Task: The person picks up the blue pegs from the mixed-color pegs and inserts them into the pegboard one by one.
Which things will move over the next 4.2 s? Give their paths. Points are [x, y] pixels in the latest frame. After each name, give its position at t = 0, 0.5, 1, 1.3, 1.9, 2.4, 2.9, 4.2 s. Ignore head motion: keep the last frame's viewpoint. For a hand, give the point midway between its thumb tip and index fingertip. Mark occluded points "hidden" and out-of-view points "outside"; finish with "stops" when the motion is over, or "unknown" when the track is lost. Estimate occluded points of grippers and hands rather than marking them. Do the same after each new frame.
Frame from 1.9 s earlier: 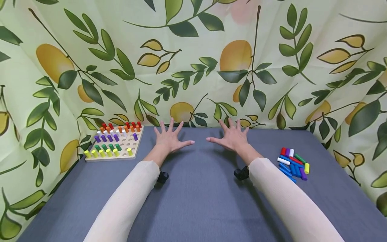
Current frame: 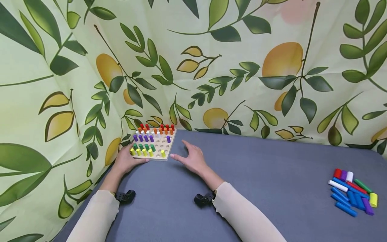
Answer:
wooden pegboard with colored pegs: [154, 143] [156, 143] [156, 143] [156, 142] [163, 147] [170, 148] [182, 150] [203, 151]
left hand: [141, 150] [142, 150] [141, 153] [142, 154] [147, 157] [154, 159] [165, 160] [186, 161]
right hand: [178, 148] [169, 155] [170, 156] [171, 157] [176, 163] unknown

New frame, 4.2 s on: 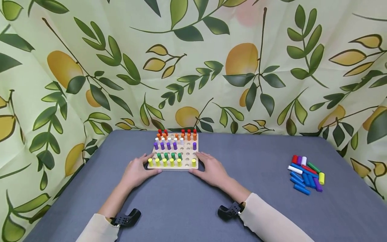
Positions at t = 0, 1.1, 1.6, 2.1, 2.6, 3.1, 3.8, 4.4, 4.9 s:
wooden pegboard with colored pegs: [175, 150] [210, 150] stops
left hand: [158, 161] [194, 162] stops
right hand: [194, 162] [230, 163] [232, 163] [232, 162] [232, 162] [232, 163] [265, 150] [303, 146] [303, 158]

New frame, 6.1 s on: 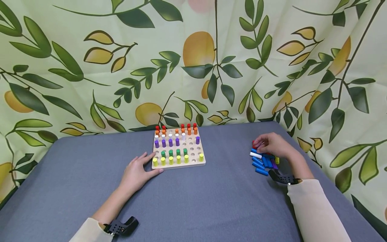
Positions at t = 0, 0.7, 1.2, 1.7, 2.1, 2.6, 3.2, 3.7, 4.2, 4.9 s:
blue peg: [255, 151] [251, 150] [246, 143] [231, 144] [218, 141] [203, 140] [201, 146] stops
right hand: [258, 149] [254, 148] [247, 142] [231, 142] [218, 141] [204, 140] [202, 145] stops

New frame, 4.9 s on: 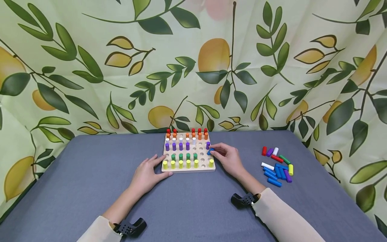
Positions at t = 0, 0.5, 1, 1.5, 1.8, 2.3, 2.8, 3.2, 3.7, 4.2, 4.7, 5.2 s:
blue peg: [274, 182] [274, 182] [274, 182] [274, 182] [274, 182] [274, 182] [274, 182] [273, 182] [265, 179] [245, 170] [231, 160] [224, 147]
blue peg: [270, 171] [270, 171] [270, 171] [270, 171] [270, 171] [270, 171] [270, 171] [270, 171] [270, 171] [257, 164] [251, 158] [248, 153]
right hand: [212, 150] [210, 152] [211, 151] [215, 159] [226, 169] [251, 182] [281, 186] [278, 186] [268, 181] [248, 172] [232, 160] [225, 148]

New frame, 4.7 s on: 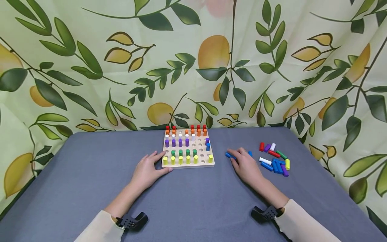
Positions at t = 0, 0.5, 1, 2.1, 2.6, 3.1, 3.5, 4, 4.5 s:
blue peg: [230, 156] [223, 144] [222, 142] [220, 135] [211, 136] [206, 142] [204, 143] [202, 146] [202, 147]
right hand: [231, 156] [224, 144] [222, 141] [220, 134] [212, 136] [206, 141] [205, 143] [203, 145] [202, 146]

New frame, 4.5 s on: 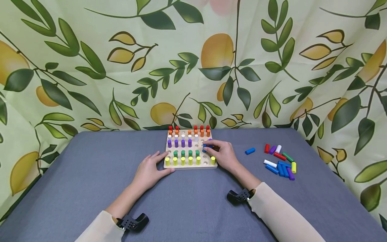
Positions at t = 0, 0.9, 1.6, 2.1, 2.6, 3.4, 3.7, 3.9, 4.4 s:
blue peg: [272, 169] [272, 169] [272, 169] [272, 169] [273, 169] [274, 169] [270, 168] [263, 166] [239, 156]
right hand: [205, 147] [205, 149] [212, 149] [227, 159] [258, 166] [276, 170] [272, 168] [266, 166] [240, 157]

